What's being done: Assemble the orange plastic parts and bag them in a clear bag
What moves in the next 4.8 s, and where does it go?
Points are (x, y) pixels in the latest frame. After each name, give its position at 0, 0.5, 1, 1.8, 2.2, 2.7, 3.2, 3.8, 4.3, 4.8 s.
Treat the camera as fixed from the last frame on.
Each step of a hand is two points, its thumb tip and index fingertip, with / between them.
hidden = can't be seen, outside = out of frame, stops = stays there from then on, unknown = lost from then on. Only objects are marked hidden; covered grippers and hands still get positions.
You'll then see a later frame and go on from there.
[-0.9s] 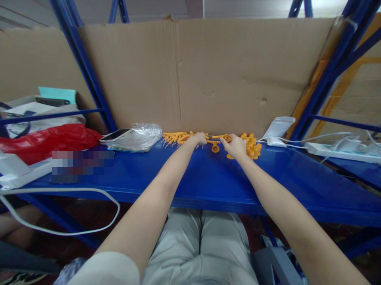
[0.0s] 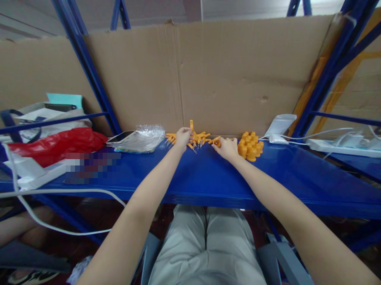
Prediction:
orange T-handle corkscrew: (192, 129) (202, 134) (206, 137) (210, 142) (211, 142) (207, 141) (204, 141) (205, 142) stops
orange plastic sleeve: hidden hidden hidden hidden hidden (232, 145) (232, 145) (227, 147) (226, 145) (223, 144)
left hand: (190, 131)/(191, 130) (202, 137)/(203, 138) (204, 136)/(207, 139) (207, 141)/(209, 139) (211, 147)/(211, 140) (203, 146)/(204, 139) (200, 146)/(202, 139) (201, 147)/(205, 141) stops
right hand: (213, 144)/(217, 143) (211, 147)/(217, 144) (212, 149)/(212, 141) (211, 143)/(211, 145) (212, 141)/(212, 143) (224, 138)/(220, 137) (228, 143)/(235, 148) (227, 150)/(228, 148) (227, 147)/(227, 143) (222, 147)/(220, 143)

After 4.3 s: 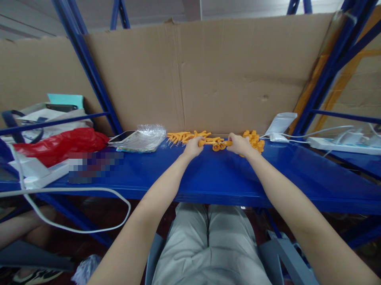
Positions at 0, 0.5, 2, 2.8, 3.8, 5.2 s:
orange plastic sleeve: (227, 143) (224, 143) (219, 141) stops
right hand: (228, 146)/(228, 141) (223, 145)/(221, 141) (222, 135)/(226, 144) (220, 136)/(227, 145) (219, 143)/(222, 140) (221, 139)/(224, 144)

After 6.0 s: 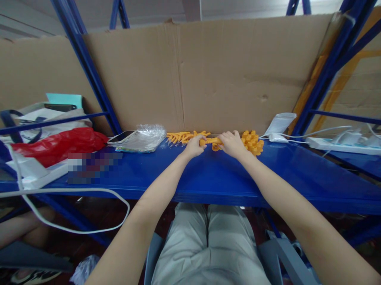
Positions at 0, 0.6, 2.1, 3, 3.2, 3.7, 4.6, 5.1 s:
left hand: (205, 146)/(207, 142) (209, 146)/(210, 142) (210, 144)/(214, 140) (198, 141)/(201, 130) (199, 141)/(201, 132) (200, 143)/(204, 135) (201, 143)/(205, 140) (198, 145)/(200, 146)
right hand: (219, 144)/(218, 139) (221, 142)/(221, 142) (219, 146)/(220, 145) (218, 141)/(223, 140) (217, 143)/(221, 141) (216, 142)/(223, 142) (218, 151)/(224, 154) (221, 154)/(224, 154)

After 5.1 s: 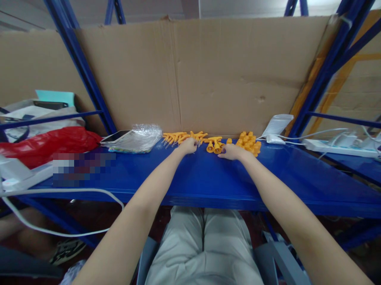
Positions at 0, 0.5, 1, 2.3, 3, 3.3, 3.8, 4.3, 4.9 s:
orange T-handle corkscrew: hidden (190, 136) (182, 131) (190, 140) (193, 134) (194, 135) (200, 137) (208, 138) (207, 144)
left hand: (195, 146)/(197, 148) (199, 143)/(199, 140) (187, 130)/(187, 129) (194, 139)/(196, 143) (195, 137)/(197, 143) (196, 136)/(197, 143) (197, 136)/(198, 143) (207, 145)/(204, 150) (207, 148)/(210, 148)
right hand: (219, 156)/(221, 156) (218, 156)/(222, 158) (218, 154)/(220, 156) (215, 149)/(216, 151) (214, 148)/(217, 146) (217, 147)/(218, 147) (218, 144)/(216, 143) (207, 137)/(203, 141) (207, 140)/(208, 143)

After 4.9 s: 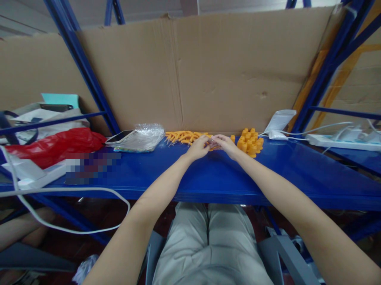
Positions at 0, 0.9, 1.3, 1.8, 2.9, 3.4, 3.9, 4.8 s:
orange T-handle corkscrew: (210, 141) (204, 138) (202, 135) (202, 137) (202, 139) (204, 142) stops
orange plastic sleeve: (233, 139) (233, 139) (233, 139) (231, 141) (231, 144) (229, 143) (225, 143) (223, 142)
left hand: (209, 145)/(212, 145) (206, 142)/(205, 135) (203, 139)/(200, 135) (202, 141)/(200, 137) (203, 141)/(201, 137) (202, 144)/(202, 139) stops
right hand: (209, 137)/(210, 140) (220, 129)/(217, 132) (232, 126)/(227, 126) (232, 143)/(230, 139) (229, 141)/(230, 138) (228, 147)/(226, 141) (228, 144)/(221, 142) (225, 145)/(222, 141)

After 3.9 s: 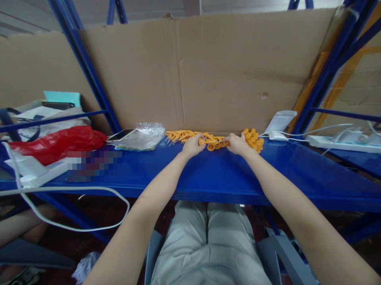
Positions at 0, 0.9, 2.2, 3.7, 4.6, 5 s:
orange plastic sleeve: (226, 142) (224, 142) (220, 141) stops
right hand: (229, 144)/(222, 142) (225, 145)/(222, 141) (222, 133)/(223, 140) (223, 132)/(225, 146) (222, 134)/(221, 138) (221, 136)/(223, 143)

